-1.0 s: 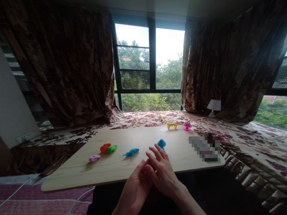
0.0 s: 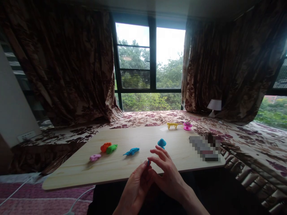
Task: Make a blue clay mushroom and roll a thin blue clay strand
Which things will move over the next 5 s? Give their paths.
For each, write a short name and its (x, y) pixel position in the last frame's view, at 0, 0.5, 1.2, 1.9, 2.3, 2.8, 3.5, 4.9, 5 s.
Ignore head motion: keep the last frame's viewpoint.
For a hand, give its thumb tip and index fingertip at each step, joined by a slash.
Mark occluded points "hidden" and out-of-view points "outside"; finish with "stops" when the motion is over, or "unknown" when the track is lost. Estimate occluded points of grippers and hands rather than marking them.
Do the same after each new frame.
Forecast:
left hand: (148, 164)/(148, 161) (149, 163)/(153, 163) (151, 164)/(154, 164) (151, 163)/(154, 166) (151, 164)/(153, 162) (151, 163)/(154, 162) (141, 159)/(153, 155) (148, 163)/(154, 162) (151, 164)/(154, 162)
right hand: (154, 170)/(148, 160) (155, 167)/(151, 165) (155, 165)/(152, 164) (156, 166)/(153, 163) (156, 165)/(152, 163) (155, 165)/(148, 160) (154, 167)/(146, 158) (156, 164)/(152, 165) (156, 163)/(153, 164)

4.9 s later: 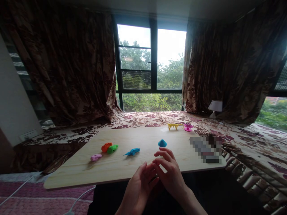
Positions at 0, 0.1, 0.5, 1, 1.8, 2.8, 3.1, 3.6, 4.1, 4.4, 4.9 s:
left hand: (149, 163)/(155, 163) (151, 164)/(154, 163) (152, 167)/(152, 163) (146, 163)/(152, 159) (148, 168)/(147, 160) (150, 171)/(151, 165) (153, 170)/(154, 165) (162, 164)/(167, 162) (163, 163)/(165, 164) (163, 166)/(165, 165) (162, 168)/(166, 165)
right hand: (157, 164)/(153, 165) (157, 163)/(153, 165) (155, 165)/(149, 164) (156, 168)/(148, 160) (168, 166)/(163, 165) (177, 175)/(165, 164) (178, 178)/(165, 166) (181, 174)/(168, 162) (177, 166)/(170, 158) (168, 168)/(164, 161) (168, 167)/(166, 167)

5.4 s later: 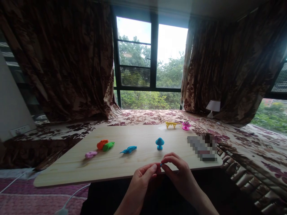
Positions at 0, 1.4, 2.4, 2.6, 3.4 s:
tiny blue clay piece: (161, 164) (157, 163) (157, 164) (158, 165) (161, 156)
left hand: (158, 165)/(163, 162) (155, 165)/(158, 166) (156, 164)/(159, 166) (157, 164)/(161, 166) (162, 158)/(163, 156)
right hand: (165, 166)/(162, 165) (164, 166)/(158, 158) (164, 165)/(158, 160) (163, 167)/(159, 166) (164, 157)/(161, 158)

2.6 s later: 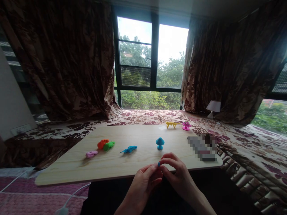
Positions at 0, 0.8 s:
tiny blue clay piece: (159, 164) (162, 156)
left hand: (157, 164)/(161, 165) (163, 157)/(163, 156)
right hand: (163, 167)/(160, 165) (165, 156)/(161, 158)

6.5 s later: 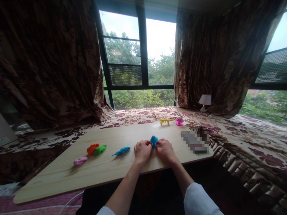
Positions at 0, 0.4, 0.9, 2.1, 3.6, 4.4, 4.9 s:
elongated blue clay lump: (122, 151) (122, 151) (122, 151) (122, 151) (130, 153) (117, 150) (114, 153)
right hand: (157, 146)/(157, 142) (155, 146)/(155, 142) (154, 147)/(153, 143) (153, 148)/(152, 144) (141, 158)/(137, 147) (131, 155)/(129, 151) (133, 165)/(128, 163)

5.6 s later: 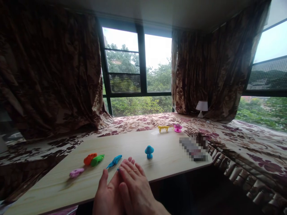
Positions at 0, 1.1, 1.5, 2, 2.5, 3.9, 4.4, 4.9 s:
thin blue clay strand: (119, 170) (116, 176) (128, 168) (117, 183) (114, 203) (131, 182) (129, 189) (127, 189)
left hand: (110, 170)/(125, 158) (114, 169)/(126, 158) (114, 170)/(130, 159) (114, 172)/(128, 161) (112, 173)/(130, 162) (138, 177)/(141, 186) (131, 179)/(137, 179) (131, 180)/(136, 180)
right hand: (121, 186)/(118, 169) (122, 191)/(121, 168) (126, 187)/(124, 166) (126, 188)/(121, 169) outside/(111, 185) (132, 172)/(128, 173) (136, 171)/(129, 170) (136, 177)/(126, 175)

